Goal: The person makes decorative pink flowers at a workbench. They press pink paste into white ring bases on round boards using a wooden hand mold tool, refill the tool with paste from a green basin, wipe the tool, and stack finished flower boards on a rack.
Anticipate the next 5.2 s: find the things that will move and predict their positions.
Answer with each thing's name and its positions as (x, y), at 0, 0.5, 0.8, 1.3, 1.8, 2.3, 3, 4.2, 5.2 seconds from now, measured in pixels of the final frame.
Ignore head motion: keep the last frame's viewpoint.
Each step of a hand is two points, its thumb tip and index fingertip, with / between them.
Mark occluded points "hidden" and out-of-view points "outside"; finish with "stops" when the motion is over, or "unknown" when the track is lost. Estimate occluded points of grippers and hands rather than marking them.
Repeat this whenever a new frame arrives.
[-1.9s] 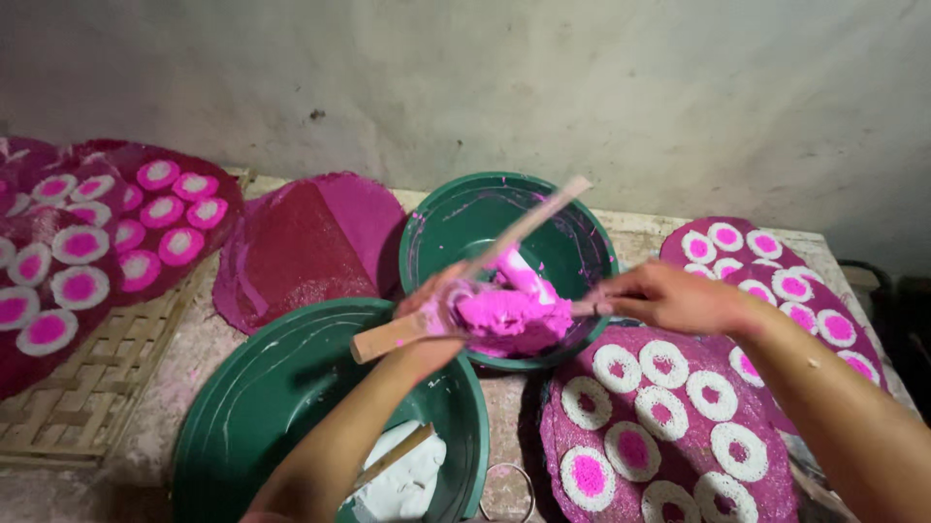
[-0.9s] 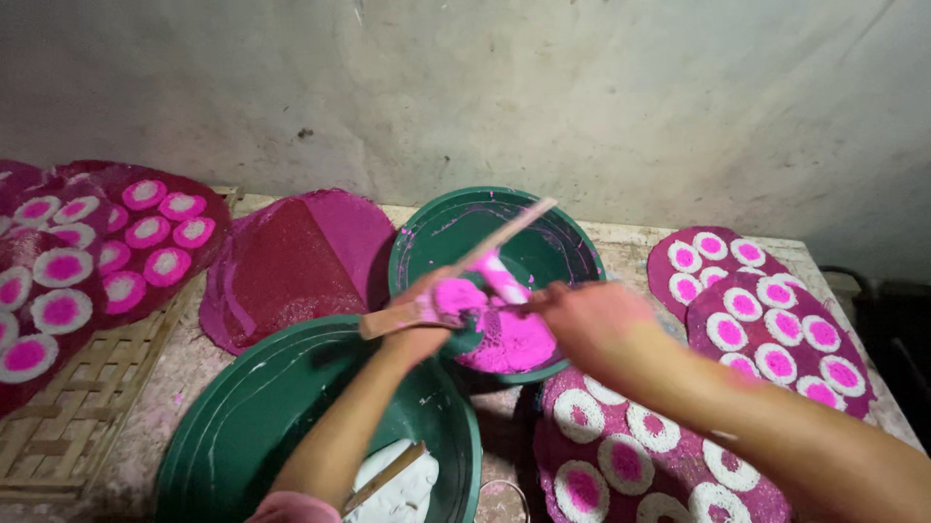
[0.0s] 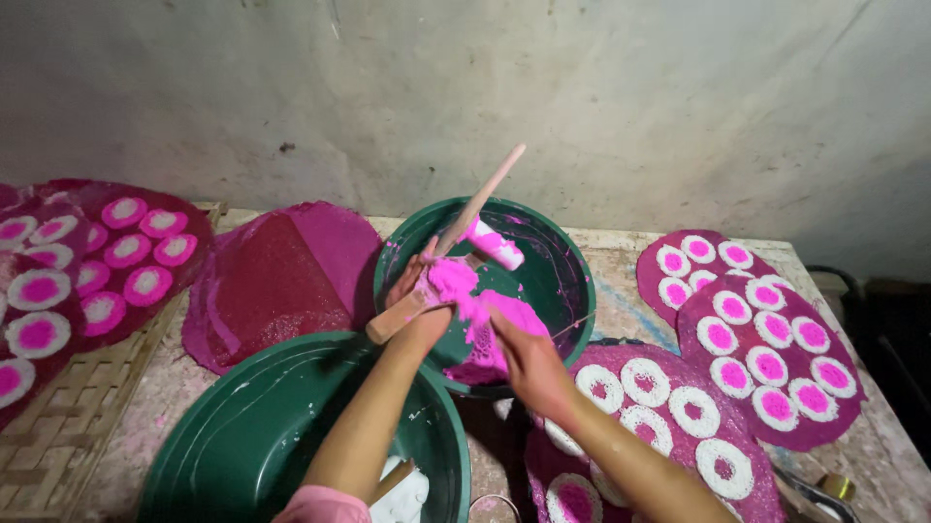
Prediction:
wooden hand press with brass nozzle: (439, 276) (437, 272) (395, 227) (530, 461) outside outside outside (809, 508) (757, 430)
pink-stained wooden spatula: (480, 314) (485, 313) (522, 346) (561, 345) stops
left hand: (463, 271)/(437, 229) (446, 268)/(419, 236) (419, 253)/(418, 255) (520, 467)/(526, 436) outside/(596, 513) (628, 475)/(709, 409) (615, 423)/(635, 437) (713, 397)/(723, 403) (659, 325)/(685, 340)
right hand: (497, 343)/(488, 309) (501, 339)/(493, 311) (539, 353)/(526, 333) (633, 474)/(647, 370) outside outside outside outside (801, 448)/(779, 494)

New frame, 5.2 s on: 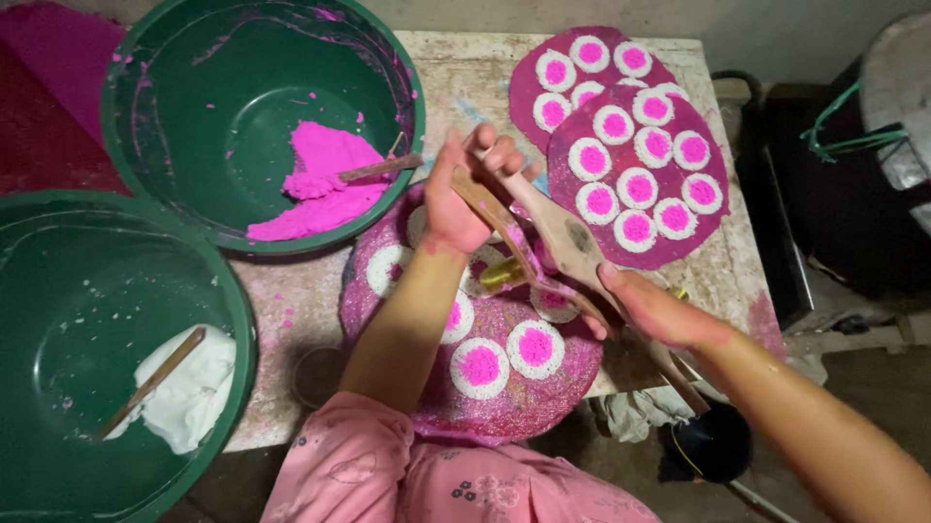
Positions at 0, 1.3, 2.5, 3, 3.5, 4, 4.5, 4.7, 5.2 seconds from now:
wooden hand press with brass nozzle: (560, 250) (608, 264) (478, 310) (398, 278) (394, 294) (436, 337) (449, 351) (500, 362) (526, 367)
round magenta mesh sheet with white rings: (473, 312) (475, 303) (473, 304) (474, 293) stops
round pink-topped board with dark rim: (473, 312) (471, 309) (457, 323) stops
left hand: (450, 133)/(482, 150) (343, 262)/(355, 241) (355, 325)/(334, 267) (236, 205)/(282, 231) (233, 216)/(284, 245) (303, 257)/(338, 288) (313, 267)/(345, 296) (387, 272)/(406, 303) (422, 269)/(442, 303)
right hand: (609, 264)/(587, 310) (642, 339)/(571, 315) (522, 348)/(495, 367) (436, 291)/(457, 302) (435, 304)/(453, 318) (467, 360)/(481, 361) (486, 369)/(490, 380) (550, 387)/(568, 405) (557, 395)/(563, 393)

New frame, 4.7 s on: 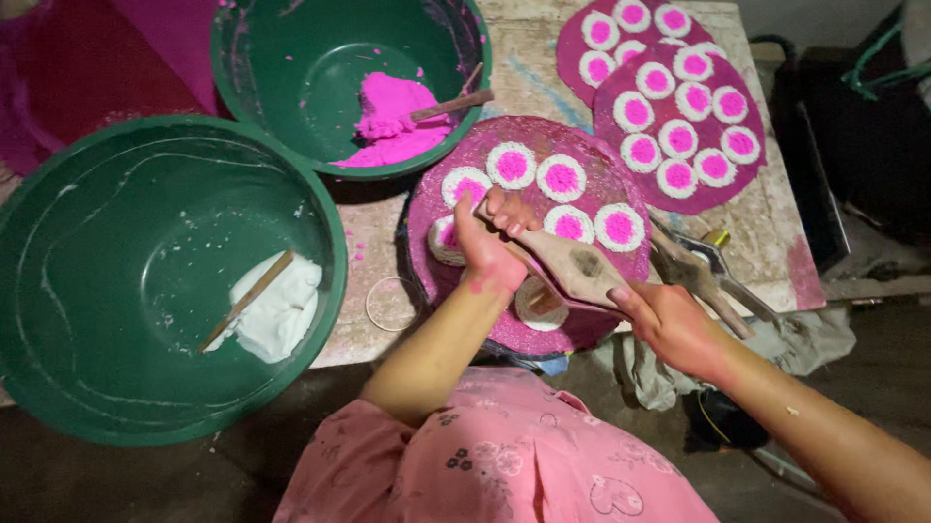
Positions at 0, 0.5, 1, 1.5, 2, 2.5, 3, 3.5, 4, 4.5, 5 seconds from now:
wooden hand press with brass nozzle: (573, 270) (592, 281) (528, 345) (453, 388) (299, 156) (253, 61) (302, 71) (290, 51) outside (323, 134) (232, 81)
pink-stained wooden spatula: (451, 105) (451, 105) (451, 105) (451, 105) (451, 105) (425, 102) (400, 50) (391, 38) (422, 100) (376, 114) (317, 132)
left hand: (471, 189)/(489, 215) (496, 194)/(516, 223) (544, 355)/(570, 377) (310, 414)/(372, 408) (249, 193)/(309, 181) (271, 109)/(272, 107) (300, 119)/(304, 93) (296, 95)/(302, 94) (219, 3)/outside (354, 157)/(357, 116) (260, 98)/(213, 40)
right hand: (620, 292)/(632, 316) (622, 305)/(623, 311) (609, 409)/(631, 321) (479, 407)/(494, 373) (406, 67)/(386, 34) (425, 107)/(417, 100) (410, 47)/(390, 36) (406, 34)/(388, 8) (418, 99)/(411, 91) (348, 156)/(335, 130) (329, 160)/(308, 120)

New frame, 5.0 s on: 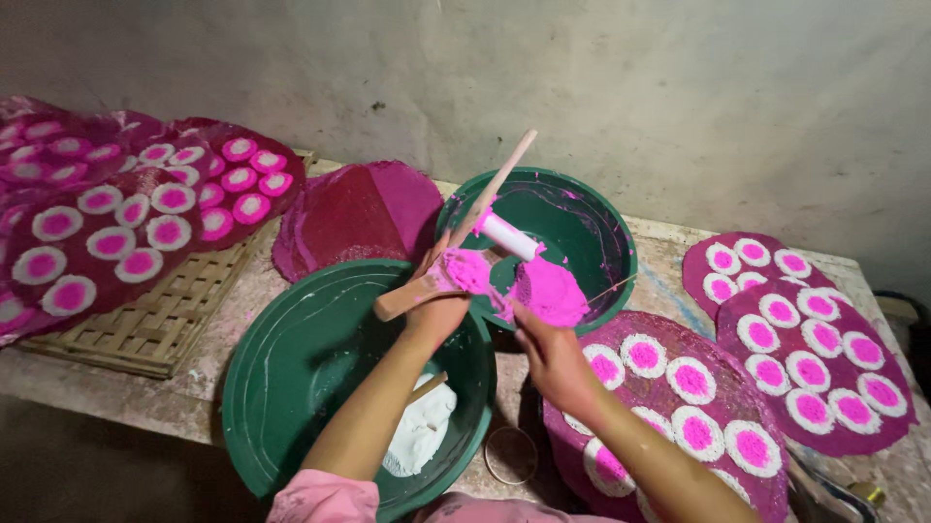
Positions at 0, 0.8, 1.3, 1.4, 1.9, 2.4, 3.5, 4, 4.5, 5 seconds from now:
wooden hand press with brass nozzle: (463, 261) (476, 314) (439, 347) (452, 355) (405, 328) (412, 312) (399, 273) (444, 288) (483, 317) (612, 465)
pink-stained wooden spatula: (505, 305) (534, 332) (510, 359) (501, 357) (481, 328) (461, 328) (469, 295) (459, 287) (488, 278) (517, 269)
left hand: (476, 275)/(463, 237) (477, 340)/(451, 269) (467, 371)/(465, 338) (462, 366)/(457, 322) (432, 349)/(427, 320) (427, 332)/(389, 284) (418, 318)/(421, 303) (463, 339)/(460, 323) (478, 379)/(488, 369) (589, 478)/(581, 451)
right hand: (520, 331)/(513, 300) (554, 342)/(547, 337) (583, 385)/(559, 359) (567, 377)/(543, 354) (523, 359)/(502, 333) (491, 365)/(474, 333) (497, 321)/(477, 301) (474, 318)/(469, 324) (579, 277)/(546, 264) (676, 515)/(696, 473)

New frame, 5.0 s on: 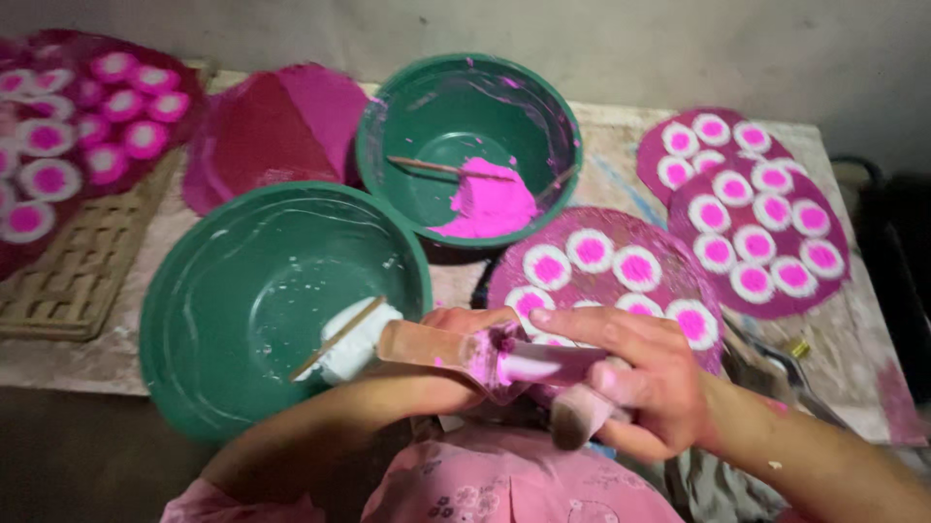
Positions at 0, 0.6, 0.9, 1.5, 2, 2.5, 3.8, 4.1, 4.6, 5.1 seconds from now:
wooden hand press with brass nozzle: (524, 363) (705, 363) (751, 394) (712, 376) (721, 254) (602, 154) stops
round magenta mesh sheet with white rings: (604, 312) (604, 312) (604, 312) (604, 312) (604, 312) (604, 312) (613, 324) (615, 323) (626, 324) (638, 323)
left hand: (518, 375)/(511, 350) (651, 384)/(696, 315) (662, 263)/(722, 257) (640, 264)/(656, 272) (572, 192)/(609, 180) (460, 377)/(461, 364) (512, 353)/(501, 319) (514, 332)/(496, 301) (505, 311)/(499, 297) (532, 309)/(508, 283)
right hand: (582, 404)/(589, 364) (815, 426)/(691, 411) (825, 441)/(742, 450) (765, 416)/(756, 469) (764, 329)/(720, 285) (591, 183)/(634, 162) (687, 273)/(694, 267) (700, 279)/(708, 271) (711, 278)/(717, 268) (717, 271)/(717, 266)

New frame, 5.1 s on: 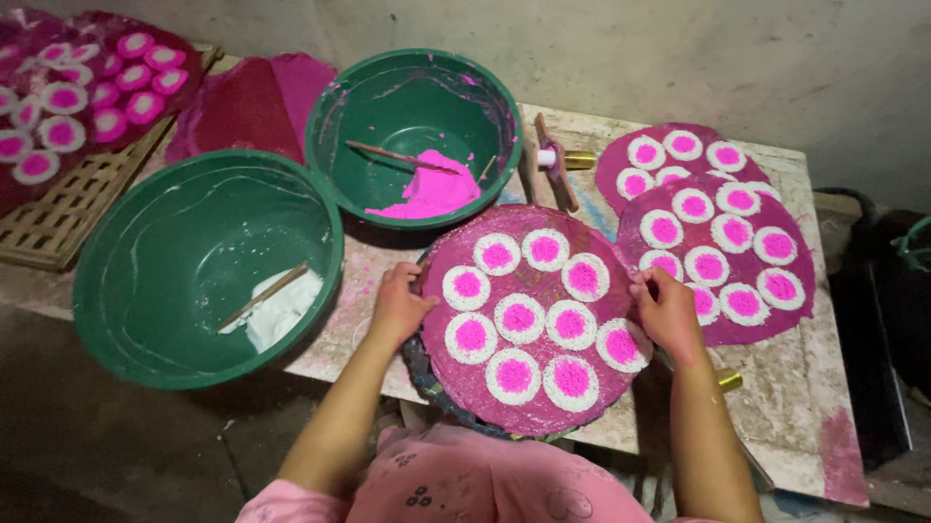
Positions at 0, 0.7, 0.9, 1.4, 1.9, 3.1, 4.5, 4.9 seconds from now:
round magenta mesh sheet with white rings: (534, 320) (525, 326) (524, 327) (555, 330) (740, 317) (751, 297) stops
large green basin with white paste: (208, 269) (208, 269) (208, 269) (208, 269) (208, 269) (208, 269) (238, 269) (243, 276)
thin wooden skewer: (487, 169) (487, 169) (487, 169) (487, 169) (487, 169) (487, 169) (511, 224) (441, 231)
left hand: (439, 296)/(417, 267) (438, 307)/(426, 290) (434, 305)/(428, 280) (498, 261)/(492, 255) (728, 205)/(721, 198) (397, 303)/(404, 286) (103, 302)/(61, 282) (234, 286)/(230, 281)
right hand: (633, 280)/(635, 276) (646, 291)/(650, 293) (645, 289)/(648, 289) (693, 287)/(691, 289) (925, 291)/(917, 291) (667, 379)/(699, 353) (523, 264)/(544, 240) (309, 276)/(309, 227)

